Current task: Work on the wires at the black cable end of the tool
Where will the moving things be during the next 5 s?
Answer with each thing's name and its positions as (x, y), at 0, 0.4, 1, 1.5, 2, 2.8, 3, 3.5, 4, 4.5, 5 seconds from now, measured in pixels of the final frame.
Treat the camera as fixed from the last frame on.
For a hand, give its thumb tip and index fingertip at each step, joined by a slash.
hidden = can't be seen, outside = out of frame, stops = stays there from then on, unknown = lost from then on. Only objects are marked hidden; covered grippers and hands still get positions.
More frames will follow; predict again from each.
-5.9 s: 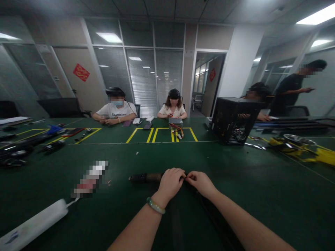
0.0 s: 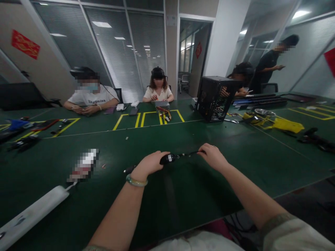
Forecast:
black power cable: (212, 159) (202, 168) (197, 178) (197, 174) (194, 174) (196, 176) (197, 177) (197, 178) (196, 176) (195, 175) (195, 173)
right hand: (199, 153)/(198, 154) (187, 157)/(186, 158) (180, 152)/(180, 154) (182, 156)/(181, 156) (181, 154)/(179, 155) (181, 157)/(178, 154) (181, 158)/(180, 155) (181, 158)/(180, 159) stops

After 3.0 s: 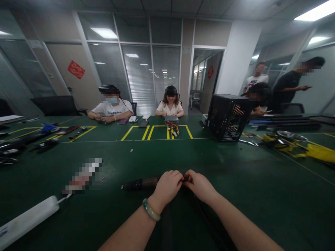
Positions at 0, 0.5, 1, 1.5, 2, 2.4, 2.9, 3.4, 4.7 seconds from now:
black power cable: (204, 213) (204, 215) (203, 211) (202, 209) (202, 206) stops

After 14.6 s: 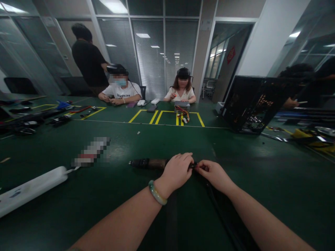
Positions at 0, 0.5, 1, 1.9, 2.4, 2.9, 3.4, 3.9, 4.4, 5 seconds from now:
black and brown electric screwdriver: (162, 165) (162, 164) (162, 165) (162, 169) (162, 176) (162, 179) (163, 178) (162, 170) (162, 165) (163, 159)
black power cable: (215, 200) (214, 197) (215, 199) (215, 209) (218, 220) (220, 227) (221, 227) (225, 211) (218, 200) (208, 188)
left hand: (191, 168)/(193, 165) (191, 169)/(193, 165) (192, 169)/(193, 167) (194, 175)/(194, 173) (191, 192)/(198, 184) (193, 202)/(200, 185) (189, 189)/(197, 180) (193, 180)/(193, 173) (191, 169)/(192, 164) (190, 159)/(190, 156)
right hand: (197, 168)/(196, 171) (197, 169)/(196, 171) (197, 169)/(196, 171) (197, 174)/(196, 174) (199, 184)/(198, 183) (202, 189)/(201, 188) (203, 188)/(202, 187) (201, 176)/(200, 176) (198, 167)/(197, 167) (194, 160)/(193, 161)

